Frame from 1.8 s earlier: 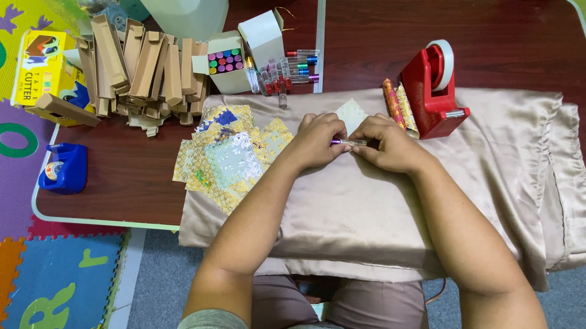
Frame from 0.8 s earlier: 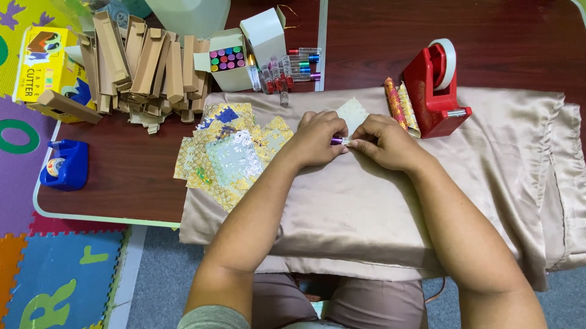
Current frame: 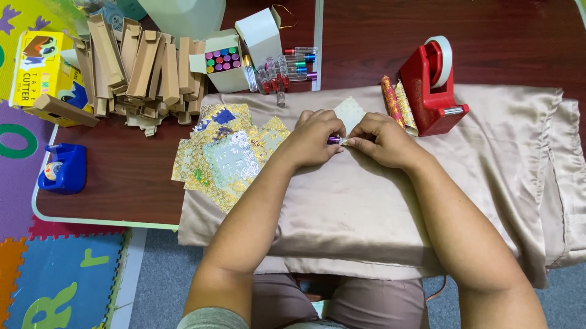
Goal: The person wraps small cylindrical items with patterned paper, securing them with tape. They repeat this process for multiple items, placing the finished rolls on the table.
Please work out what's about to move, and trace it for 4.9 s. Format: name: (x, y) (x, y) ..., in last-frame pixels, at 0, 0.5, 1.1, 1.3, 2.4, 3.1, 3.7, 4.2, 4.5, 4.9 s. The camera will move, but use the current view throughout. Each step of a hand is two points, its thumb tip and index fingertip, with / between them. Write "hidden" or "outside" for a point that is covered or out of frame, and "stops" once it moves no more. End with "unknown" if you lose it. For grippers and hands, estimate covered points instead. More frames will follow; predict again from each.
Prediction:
right hand: (349, 142)/(350, 138) (352, 142)/(352, 140) (364, 150)/(358, 139) (364, 149)/(358, 138) (354, 136)/(353, 136) (360, 134)/(354, 126) (361, 138)/(358, 131) (362, 139)/(358, 132) (363, 138)/(357, 134) (362, 138)/(357, 130)

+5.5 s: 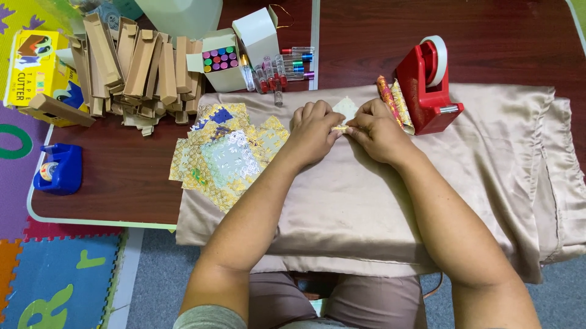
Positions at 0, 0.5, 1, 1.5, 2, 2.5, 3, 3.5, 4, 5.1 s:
gold patterned wrapping paper square: (344, 117) (347, 116) (348, 116) (347, 113) (345, 109) (343, 106) (343, 105) (351, 103) (345, 110) (338, 112)
left hand: (339, 134)/(342, 122) (336, 137)/(341, 125) (334, 139)/(340, 121) (334, 138)/(338, 108) (337, 139)/(336, 114) (337, 134)/(337, 100) (338, 136)/(340, 111) (347, 121)/(335, 106) (348, 115)/(340, 119) (345, 114)/(334, 120)
right hand: (349, 132)/(350, 127) (362, 118)/(356, 111) (377, 111)/(364, 113) (368, 126)/(351, 123) (355, 128)/(350, 110) (349, 124)/(350, 104) (353, 114)/(354, 105) (361, 109)/(360, 107) (355, 118)/(350, 122) (345, 128)/(347, 114)

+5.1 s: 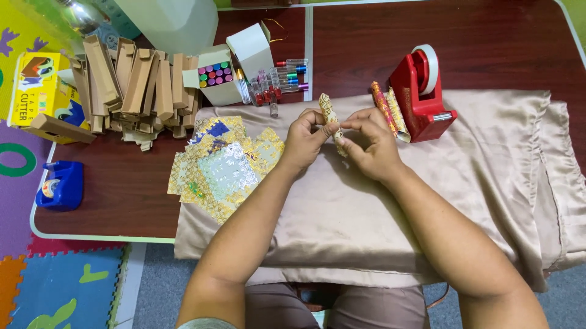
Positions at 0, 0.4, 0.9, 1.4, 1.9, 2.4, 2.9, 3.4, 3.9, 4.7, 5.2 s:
gold patterned wrapping paper square: (331, 122) (333, 123) (340, 126) (333, 140) (336, 138) (339, 129) (334, 126) (333, 125) (333, 127) (328, 127) (332, 123)
piece of clear tape: hidden hidden hidden hidden hidden hidden hidden hidden (451, 116) (418, 146) (335, 122)
left hand: (339, 124)/(328, 130) (344, 130)/(328, 129) (340, 138)/(338, 119) (338, 123)/(335, 130) (338, 128)/(340, 135) (337, 131)/(337, 127) (334, 131)/(330, 123) (334, 130)/(327, 121) (334, 132)/(328, 124) (330, 130)/(324, 123) (331, 128)/(329, 120)
right hand: (340, 138)/(341, 124) (337, 139)/(342, 127) (343, 134)/(341, 123) (341, 139)/(340, 131) (346, 134)/(339, 130) (352, 132)/(345, 122) (450, 84)/(452, 88) (442, 104)/(452, 112) (457, 111)/(456, 115) (421, 151)/(421, 152) (333, 117)/(364, 95)

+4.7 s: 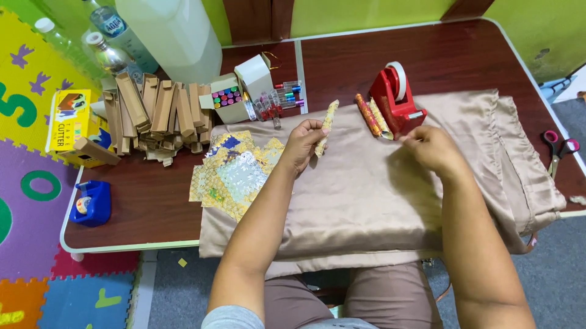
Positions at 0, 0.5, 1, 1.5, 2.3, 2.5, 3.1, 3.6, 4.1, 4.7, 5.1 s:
piece of clear tape: (401, 139) (331, 124) (335, 120) (332, 125) (333, 126) (333, 127) (334, 129) (330, 134) (334, 128) (336, 125) (338, 125)
left hand: (328, 131)/(322, 126) (329, 128)/(327, 123) (327, 125)/(326, 119) (327, 127)/(327, 120) (328, 129)/(328, 120) (329, 128)/(328, 120) (329, 126)/(330, 124) (326, 124)/(328, 123) (321, 120)/(325, 118) (328, 127)/(329, 123) (334, 131)/(333, 126)
right hand: (405, 143)/(404, 144) (330, 119)/(353, 101) (338, 118)/(353, 107) (334, 124)/(339, 127) (334, 124)/(340, 129) (334, 125)/(340, 129) (335, 128)/(341, 129) (330, 137)/(335, 125) (335, 129)/(339, 120) (339, 126)/(342, 126) (343, 120)/(346, 112)

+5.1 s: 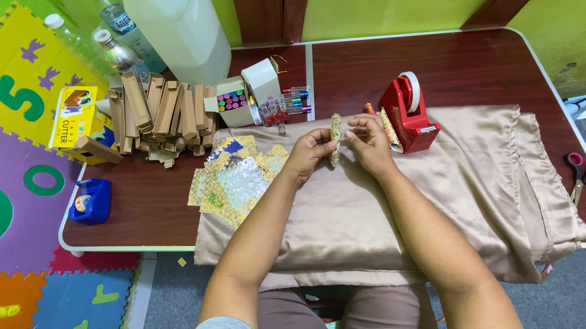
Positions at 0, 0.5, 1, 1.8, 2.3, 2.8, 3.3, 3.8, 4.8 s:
left hand: (337, 143)/(336, 138) (335, 140)/(337, 135) (336, 142)/(332, 131) (339, 141)/(331, 131) (342, 145)/(334, 133) (342, 146)/(335, 133) (340, 145)/(332, 134) (339, 144)/(333, 134) (331, 134)/(333, 122)
right hand: (347, 132)/(351, 123) (345, 134)/(347, 127) (346, 133)/(348, 132) (343, 136)/(346, 128) (341, 137)/(344, 126) (343, 135)/(343, 129) (345, 134)/(344, 129) (345, 133)/(346, 131) (338, 142)/(341, 134)

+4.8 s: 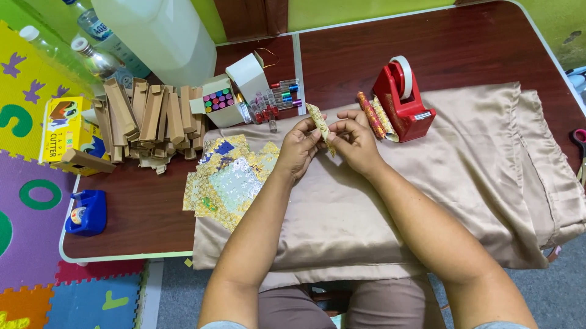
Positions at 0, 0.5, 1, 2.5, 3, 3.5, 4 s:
gold patterned wrapping paper square: (321, 128) (314, 125) (312, 127) (322, 126) (330, 124) (374, 103) (368, 104)
left hand: (321, 129)/(322, 116) (323, 130)/(321, 117) (316, 129)/(311, 111) (323, 128)/(321, 118) (324, 132)/(324, 117) (324, 132)/(324, 122) (316, 137)/(320, 130)
right hand: (329, 137)/(331, 129) (321, 143)/(328, 134) (327, 136)/(327, 133) (321, 145)/(333, 135) (334, 136)/(341, 124) (377, 120)/(384, 113) (361, 124)/(368, 109)

